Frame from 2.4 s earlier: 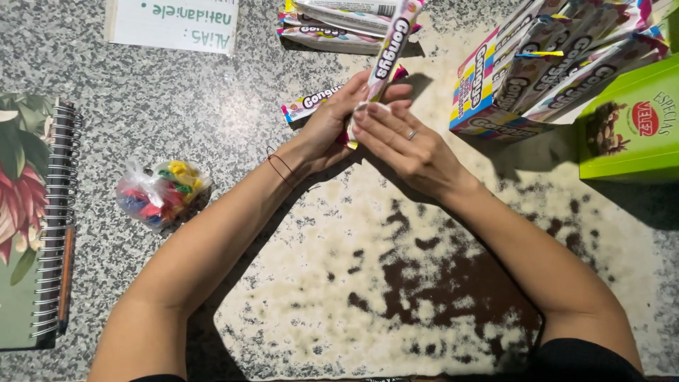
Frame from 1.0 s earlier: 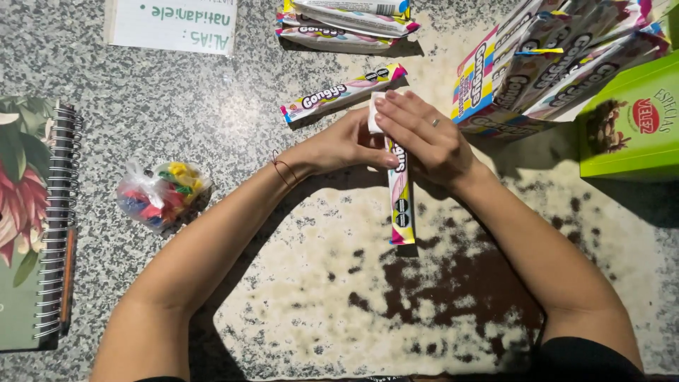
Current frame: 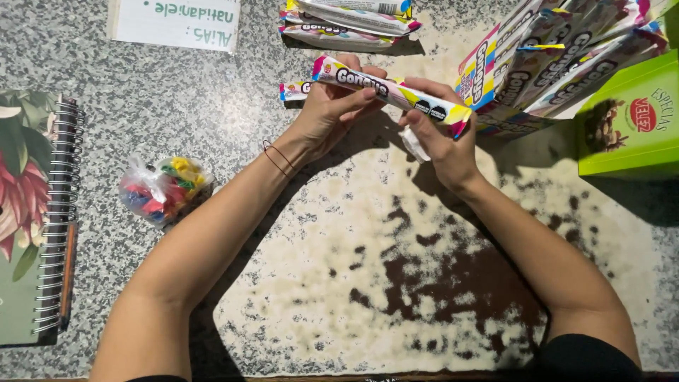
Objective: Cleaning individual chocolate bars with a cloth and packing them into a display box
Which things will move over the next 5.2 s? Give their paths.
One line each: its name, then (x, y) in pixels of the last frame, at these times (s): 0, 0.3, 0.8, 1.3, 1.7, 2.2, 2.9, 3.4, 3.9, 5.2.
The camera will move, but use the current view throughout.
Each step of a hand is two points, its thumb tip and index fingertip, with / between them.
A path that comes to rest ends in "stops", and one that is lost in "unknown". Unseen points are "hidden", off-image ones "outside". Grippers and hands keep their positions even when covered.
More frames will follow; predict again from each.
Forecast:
white folded cloth: (414, 142) (423, 140) (453, 137) (519, 153) (587, 126) (588, 117) (416, 119) (379, 118) (357, 147) (379, 103)
Gongys wrapped bar: (390, 93) (403, 93) (392, 112) (560, 74) (618, 58) (572, 76) stops
Gongys wrapped bar: (337, 91) (337, 91) (337, 91) (337, 91) (337, 91) (337, 91) (367, 49) (369, 92) (357, 92) (398, 82)
left hand: (373, 93)/(358, 76) (365, 81)/(365, 60) (368, 87)/(372, 78) (376, 101)/(397, 69) (377, 101)/(398, 74) (393, 104)/(387, 71) (368, 65)/(368, 62) (366, 82)/(389, 75) (353, 77)/(379, 67) (386, 114)/(400, 84)
right hand: (409, 112)/(410, 82) (422, 104)/(422, 85) (408, 138)/(412, 119) (511, 83)/(512, 87) (576, 58)/(609, 74) (565, 58)/(608, 40) (425, 126)/(419, 120) (363, 150)/(352, 133) (363, 177)/(338, 164) (395, 123)/(386, 99)

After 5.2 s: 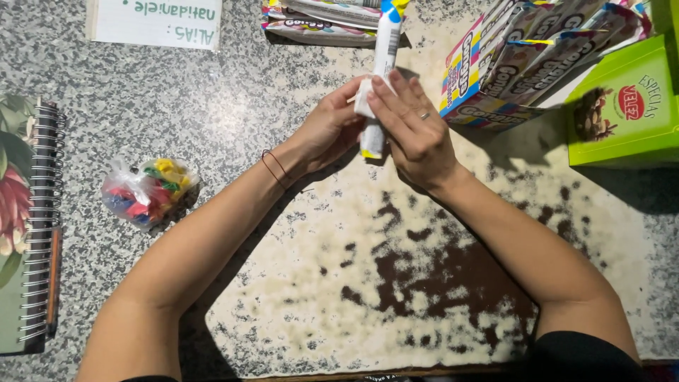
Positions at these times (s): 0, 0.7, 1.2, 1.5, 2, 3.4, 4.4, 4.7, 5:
white folded cloth: (365, 99) (370, 100) (387, 88) (406, 83) (393, 131) (349, 124) (363, 96) (378, 88) (357, 116)
Gongys wrapped bar: (382, 76) (380, 141) (381, 148) (379, 133) (352, 75) (365, 78) (357, 108) (362, 108) (367, 114)
left hand: (373, 110)/(386, 80) (380, 155)/(385, 73) (377, 165)/(391, 79) (373, 157)/(378, 66) (376, 96)/(335, 46) (365, 92)/(377, 82) (364, 102)/(378, 89) (355, 81)/(370, 85) (366, 95)/(377, 79)
right hand: (382, 119)/(372, 95) (394, 119)/(376, 96) (405, 107)/(394, 81) (424, 101)/(415, 72) (374, 126)/(378, 94) (366, 138)/(350, 131) (364, 140)/(348, 120) (387, 121)/(375, 99) (371, 148)/(347, 138)

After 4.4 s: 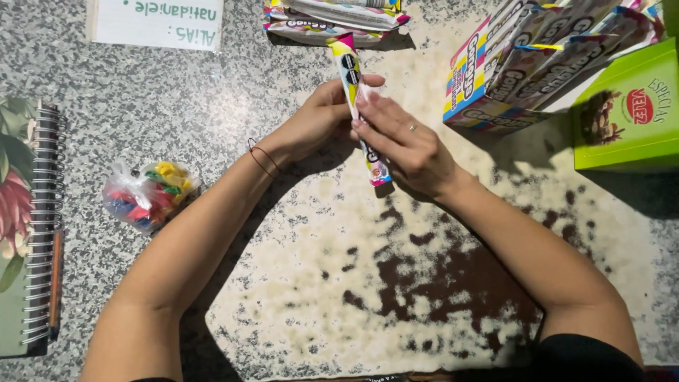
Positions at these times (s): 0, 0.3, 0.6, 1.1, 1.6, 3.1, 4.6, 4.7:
white folded cloth: (366, 100) (381, 90) (359, 119) (363, 104) (385, 80) (620, 77) (376, 123) (377, 121)
Gongys wrapped bar: (360, 111) (365, 111) (370, 117) (360, 141) (358, 152) (595, 55) (552, 83) (552, 83)
Gongys wrapped bar: (338, 12) (338, 12) (338, 12) (338, 12) (338, 12) (338, 12) hidden (344, 26)
Gongys wrapped bar: (326, 32) (326, 32) (326, 32) (326, 32) (326, 32) (326, 32) hidden (333, 44)
left hand: (367, 105)/(381, 91) (357, 84)/(373, 87) (369, 97)/(380, 81) (381, 139)/(388, 80) (377, 160)/(396, 84) (366, 108)/(387, 67) unknown
right hand: (367, 143)/(350, 123) (390, 124)/(378, 103) (374, 152)/(350, 142) (376, 132)/(361, 111) (416, 108)/(388, 83) (652, 29)/(634, 25) (387, 136)/(381, 137) (388, 135)/(380, 137)

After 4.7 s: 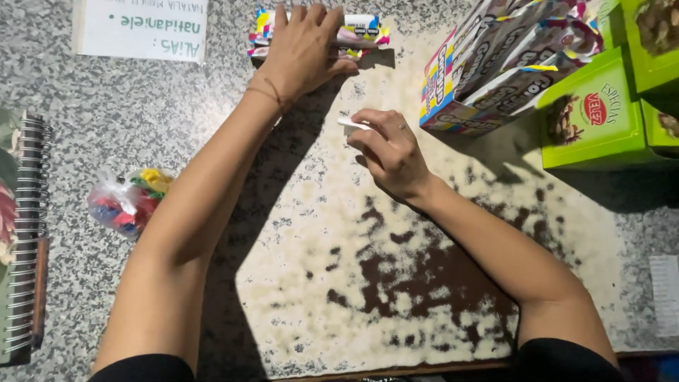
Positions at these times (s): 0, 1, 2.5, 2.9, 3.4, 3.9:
white folded cloth: (353, 125) (363, 104) (330, 143) (338, 116) (349, 112) (349, 104)
Gongys wrapped bar: (321, 36) (334, 54) (332, 94) (351, 103) (362, 137) (362, 158)
Gongys wrapped bar: (312, 53) (310, 80) stops
Gongys wrapped bar: (320, 40) (315, 63) stops
Gongys wrapped bar with barcode: (320, 22) (317, 46) stops
left hand: (356, 68)/(338, 22) (332, 73)/(335, 67) (330, 91)/(349, 77) (348, 107)/(366, 89) (366, 146)/(374, 100) (370, 158)/(375, 110)
right hand: (364, 138)/(356, 140) (381, 120)/(369, 102) (354, 171)/(334, 159) (362, 139)/(334, 125) (364, 146)/(346, 116) (370, 127)/(348, 109)

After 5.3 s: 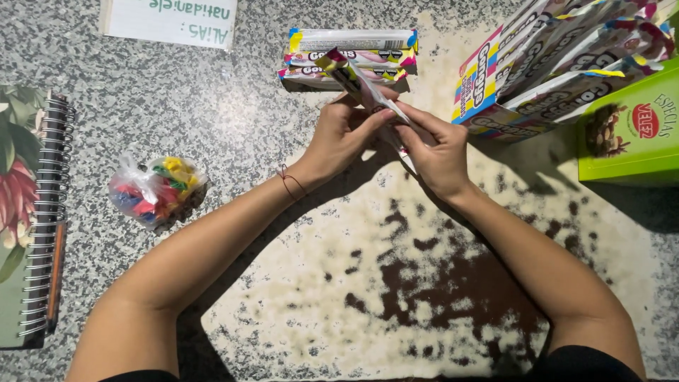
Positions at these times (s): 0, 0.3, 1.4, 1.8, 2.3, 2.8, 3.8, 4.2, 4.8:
white folded cloth: (405, 125) (408, 112) (372, 129) (381, 106) (393, 93) (390, 96) (433, 141) (676, 134) (557, 100)
Gongys wrapped bar: (368, 98) (339, 75) (367, 87) (378, 106) (379, 132) (371, 152) (402, 100) (619, 70) (549, 68)
left hand: (398, 115)/(398, 89) (356, 81)/(365, 83) (368, 88)/(386, 89) (375, 95)/(394, 84) (387, 127)/(407, 103) (379, 164)/(403, 100) (377, 126)/(382, 72) (374, 118)/(384, 66) (358, 82)/(357, 67)
right hand: (395, 126)/(395, 101) (406, 117)/(404, 100) (370, 155)/(357, 150) (377, 133)/(376, 106) (388, 133)/(387, 96) (413, 121)/(388, 98) (441, 106)/(437, 105) outside (568, 68)/(564, 41)

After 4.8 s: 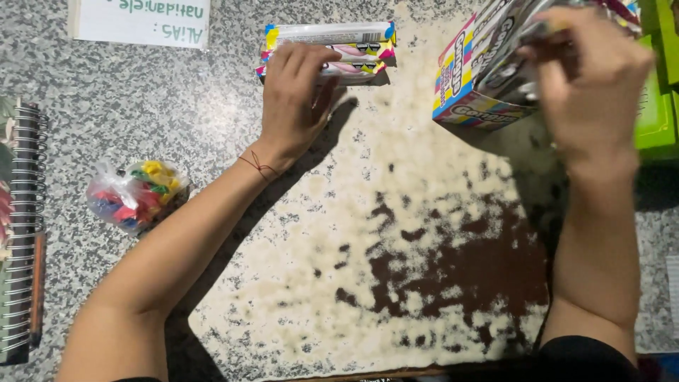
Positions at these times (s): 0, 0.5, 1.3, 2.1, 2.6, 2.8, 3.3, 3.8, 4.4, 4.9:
white folded cloth: (534, 85) (551, 74) (331, 120) (351, 100) (365, 94) (381, 74) (369, 91) (346, 98) (356, 117) (388, 101)
Gongys wrapped bar: (321, 71) (330, 70) (333, 76) (361, 97) (370, 116) (392, 135) (351, 170) (347, 165) (350, 134) (368, 92)
left hand: (337, 75)/(335, 60) (348, 84)/(335, 65) (327, 68)/(354, 55) (355, 95)/(372, 81) (376, 121)/(392, 97) (376, 145)/(396, 118) (351, 93)/(375, 90) (337, 70)/(380, 88) (345, 86)/(335, 49) (364, 101)/(352, 58)
right hand: (544, 52)/(538, 25) (546, 73)/(584, 30) (346, 150)/(322, 136) (367, 129)/(343, 109) (375, 130)/(364, 97) (377, 120)/(385, 80) (383, 123)/(367, 99) (366, 137)/(341, 120) (372, 142)/(351, 120) (380, 120)/(383, 86)

